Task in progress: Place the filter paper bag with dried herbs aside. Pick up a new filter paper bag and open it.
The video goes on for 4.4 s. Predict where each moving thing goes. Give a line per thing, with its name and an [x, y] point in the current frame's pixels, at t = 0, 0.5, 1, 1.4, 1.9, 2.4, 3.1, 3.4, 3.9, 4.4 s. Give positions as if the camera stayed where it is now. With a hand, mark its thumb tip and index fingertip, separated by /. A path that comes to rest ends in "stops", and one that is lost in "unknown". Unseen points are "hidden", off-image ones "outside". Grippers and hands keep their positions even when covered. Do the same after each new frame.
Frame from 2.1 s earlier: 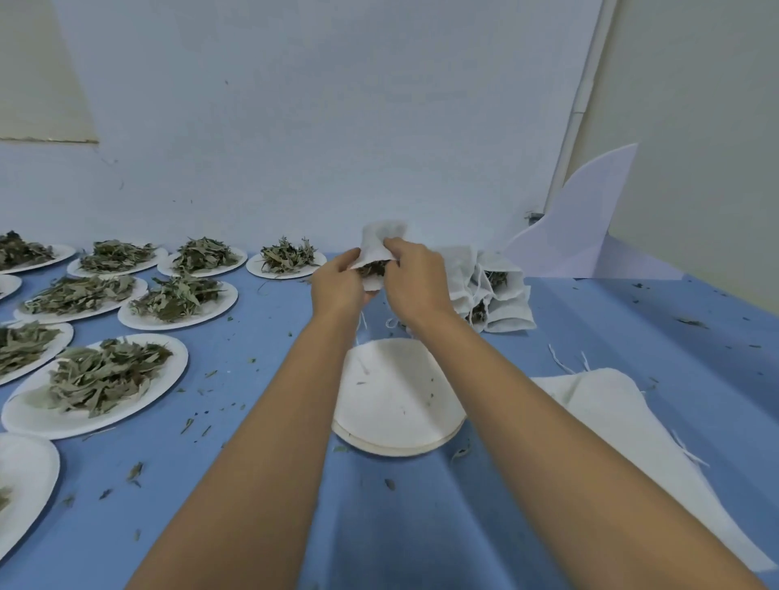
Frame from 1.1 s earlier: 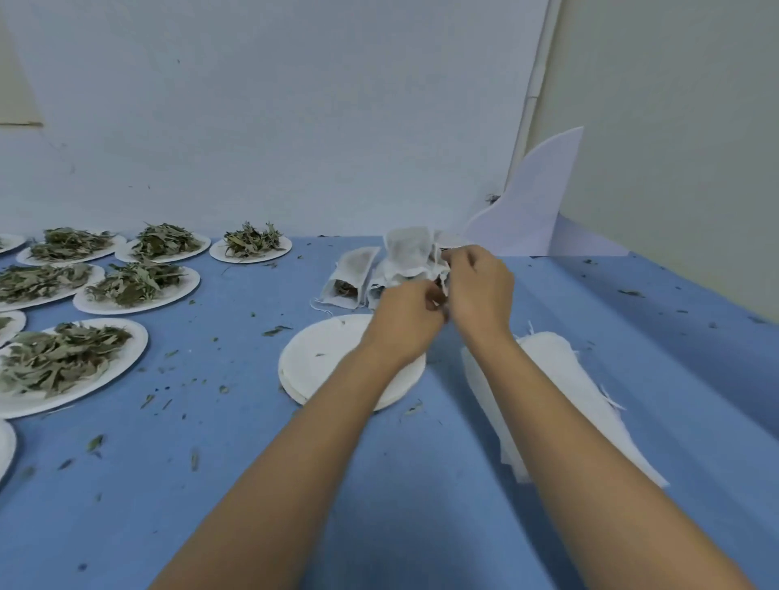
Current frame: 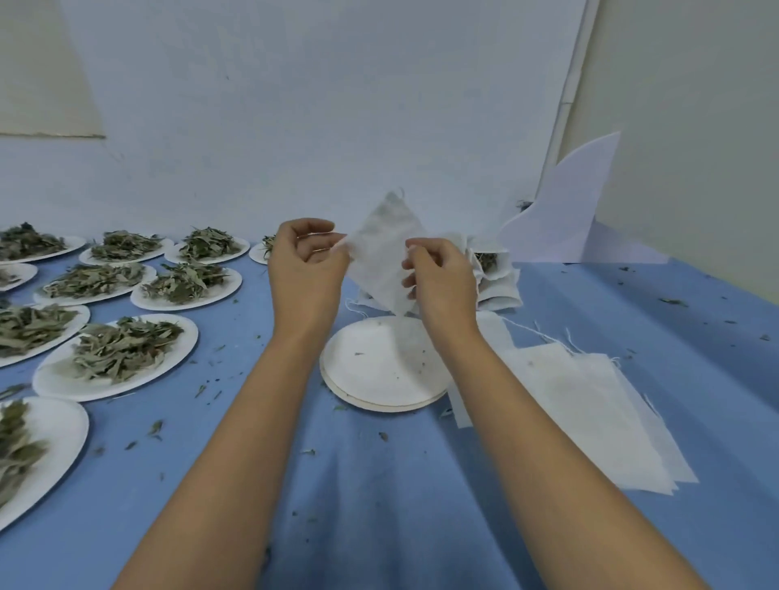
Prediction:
white filter paper bag: [385, 253] [386, 291] [380, 282] [386, 287] [371, 289] [375, 296] [375, 309] [371, 306] [382, 287] [370, 299]
left hand: [344, 246]/[330, 226] [383, 274]/[380, 271] [365, 286]/[366, 285] [369, 292]/[369, 288] [365, 289]/[364, 293] [355, 287]/[350, 297] [357, 280]/[349, 294] [354, 287]/[358, 296] [382, 300]/[372, 281] [345, 286]/[343, 290]
right hand: [415, 249]/[408, 244] [389, 277]/[371, 285] [389, 285]/[382, 293] [408, 288]/[397, 268] [410, 301]/[408, 295] [400, 303]/[403, 301] [399, 302]/[391, 306] [378, 307]/[388, 304] [393, 292]/[389, 307] [392, 308]/[377, 289]

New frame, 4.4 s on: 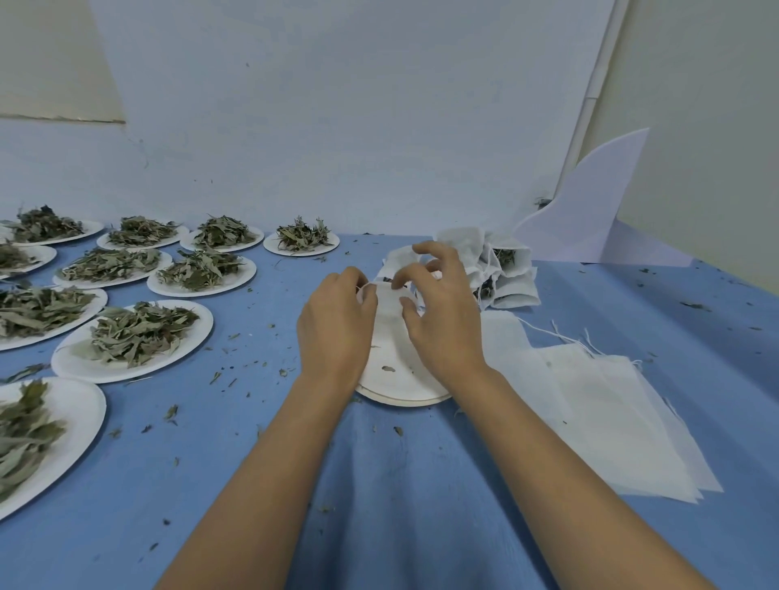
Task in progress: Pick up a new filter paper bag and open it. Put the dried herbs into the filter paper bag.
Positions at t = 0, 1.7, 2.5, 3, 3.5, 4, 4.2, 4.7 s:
white filter paper bag: [387, 292] [244, 210] [265, 234] [273, 230] [264, 209] [313, 252] [326, 274] [333, 285]
white paper plate: [301, 246] [298, 249] [311, 277] [317, 278] [322, 262] [393, 320] [402, 341] [405, 356]
bunch of dried herbs: [302, 235] [290, 233] [300, 256] [307, 254] [310, 233] [389, 299] [405, 324] [402, 342]
flat empty filter bag: [506, 350] [506, 350] [506, 350] [506, 350] [506, 350] [506, 350] [506, 350] [502, 377]
left hand: [363, 278]/[360, 281] [216, 204]/[221, 203] [248, 252]/[245, 245] [253, 243]/[252, 241] [237, 221]/[236, 216] [288, 276]/[287, 271] [295, 298]/[298, 293] [302, 306]/[301, 303]
right hand: [409, 301]/[395, 282] [300, 269]/[310, 274] [351, 260]/[348, 261] [359, 263]/[359, 263] [373, 249]/[374, 244] [446, 291]/[455, 304] [460, 313]/[473, 323] [495, 316]/[493, 340]

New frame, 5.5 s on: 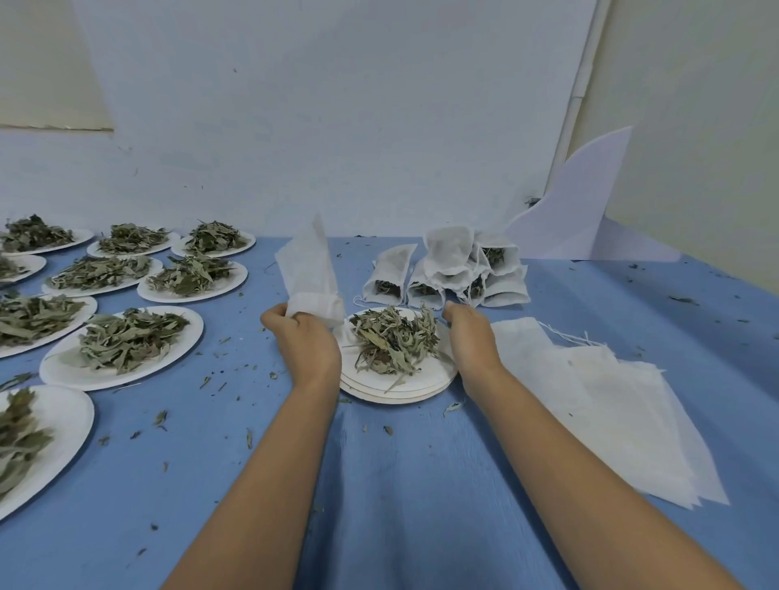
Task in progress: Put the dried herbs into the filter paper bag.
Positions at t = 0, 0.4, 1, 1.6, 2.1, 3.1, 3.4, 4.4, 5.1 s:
white filter paper bag: [310, 276] [319, 259] [348, 270] [294, 256] [316, 263] [318, 272] [319, 271] [303, 276] [318, 275]
bunch of dried herbs: [394, 339] [394, 339] [394, 339] [368, 331] [369, 335] stops
left hand: [292, 318]/[290, 306] [291, 270]/[293, 267] [333, 274]/[335, 267] [257, 259]/[265, 254] [284, 270]/[293, 264] [278, 277]/[288, 274] [278, 277]/[290, 273] [284, 285]/[288, 278] [300, 285]/[309, 279]
right hand: [449, 309]/[446, 316] [373, 292]/[385, 253] [365, 280]/[368, 263] [357, 344]/[359, 313] [381, 333]/[375, 337] [340, 346]/[368, 330] [363, 322]/[371, 325] [367, 294]/[401, 300] [390, 334]/[383, 336]

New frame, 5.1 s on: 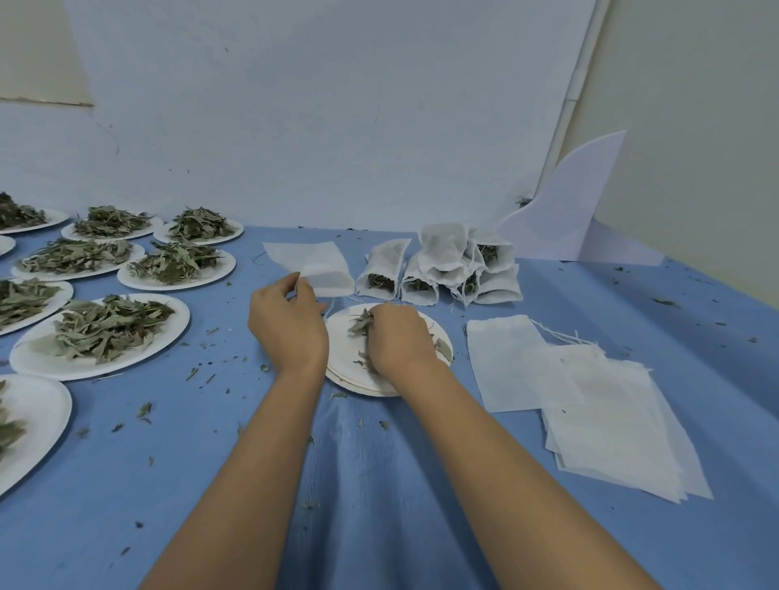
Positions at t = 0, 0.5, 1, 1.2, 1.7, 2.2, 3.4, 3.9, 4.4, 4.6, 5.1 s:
white filter paper bag: [313, 266] [313, 270] [326, 279] [335, 277] [354, 273] [343, 277] [358, 270] [364, 260] [370, 264] [377, 267] [386, 268]
bunch of dried herbs: [366, 331] [367, 329] [372, 323] [368, 312] [384, 312] [392, 329] [392, 337] [384, 329] stops
left hand: [294, 276]/[303, 270] [294, 277]/[301, 272] [319, 283]/[338, 295] [335, 284]/[326, 279] [360, 289]/[363, 290] [381, 303]/[384, 297] [379, 315]/[366, 302] [376, 306]/[366, 297] [371, 302]/[366, 299] [350, 289]/[350, 289] [373, 286]/[367, 289]
right hand: [385, 329]/[377, 331] [353, 311]/[388, 315] [397, 320]/[393, 331] [382, 307]/[382, 312] [397, 308]/[388, 317] [392, 305]/[383, 302] [402, 268]/[393, 268] [396, 301]/[389, 294] [401, 291]/[394, 286] [392, 296]/[382, 294] [407, 293]/[398, 286]

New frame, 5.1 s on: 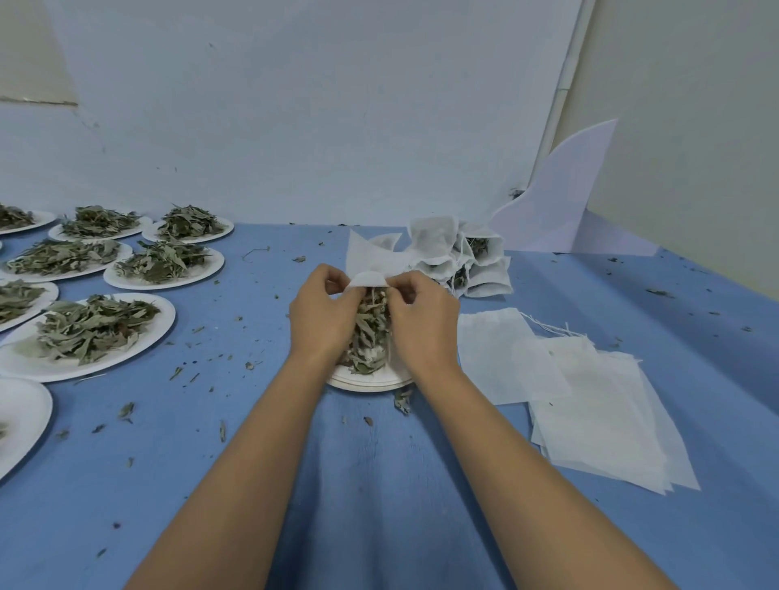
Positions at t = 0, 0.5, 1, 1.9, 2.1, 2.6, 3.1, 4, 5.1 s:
white filter paper bag: [371, 263] [380, 266] [370, 267] [366, 261] [357, 263] [360, 268] [361, 266] [374, 272] [340, 282]
left hand: [359, 281]/[352, 284] [383, 324]/[369, 278] [358, 295]/[354, 289] [349, 290]/[347, 283] [333, 287]/[332, 285] [343, 286]/[340, 287] [342, 279]/[333, 284] [368, 312]/[369, 283] [326, 266]/[315, 277]
right hand: [393, 288]/[384, 280] [402, 284]/[397, 280] [382, 292]/[382, 287] [387, 287]/[382, 285] [369, 293]/[367, 296] [371, 296]/[368, 298] [364, 300]/[361, 302] [394, 282]/[390, 279] [370, 368]/[359, 303]

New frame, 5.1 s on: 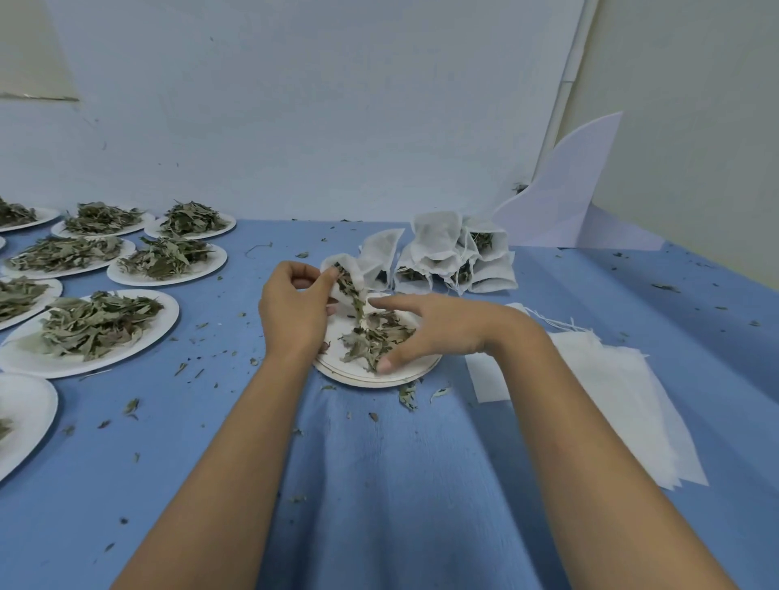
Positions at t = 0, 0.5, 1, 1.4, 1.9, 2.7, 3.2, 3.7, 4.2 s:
white filter paper bag: [344, 277] [328, 264] [324, 263] [329, 262] [312, 260] [326, 252] [349, 262] [373, 269] [349, 289]
bunch of dried herbs: [370, 333] [366, 322] [383, 277] [397, 286] [385, 279] [367, 280] [357, 294] [373, 288] [348, 293]
left hand: [330, 261]/[319, 272] [307, 257]/[299, 268] [320, 266]/[314, 274] [387, 293]/[381, 293] [389, 282]/[365, 287] [359, 271]/[341, 281] [343, 279]/[330, 285] [361, 270]/[349, 280] [334, 285]/[322, 288]
right hand: [375, 363]/[363, 298] [367, 329]/[363, 314] [393, 278]/[390, 266] [391, 280]/[383, 274] [380, 269]/[366, 277] [389, 273]/[367, 260] [367, 273]/[365, 268] [395, 269]/[393, 270] [371, 288]/[367, 289]

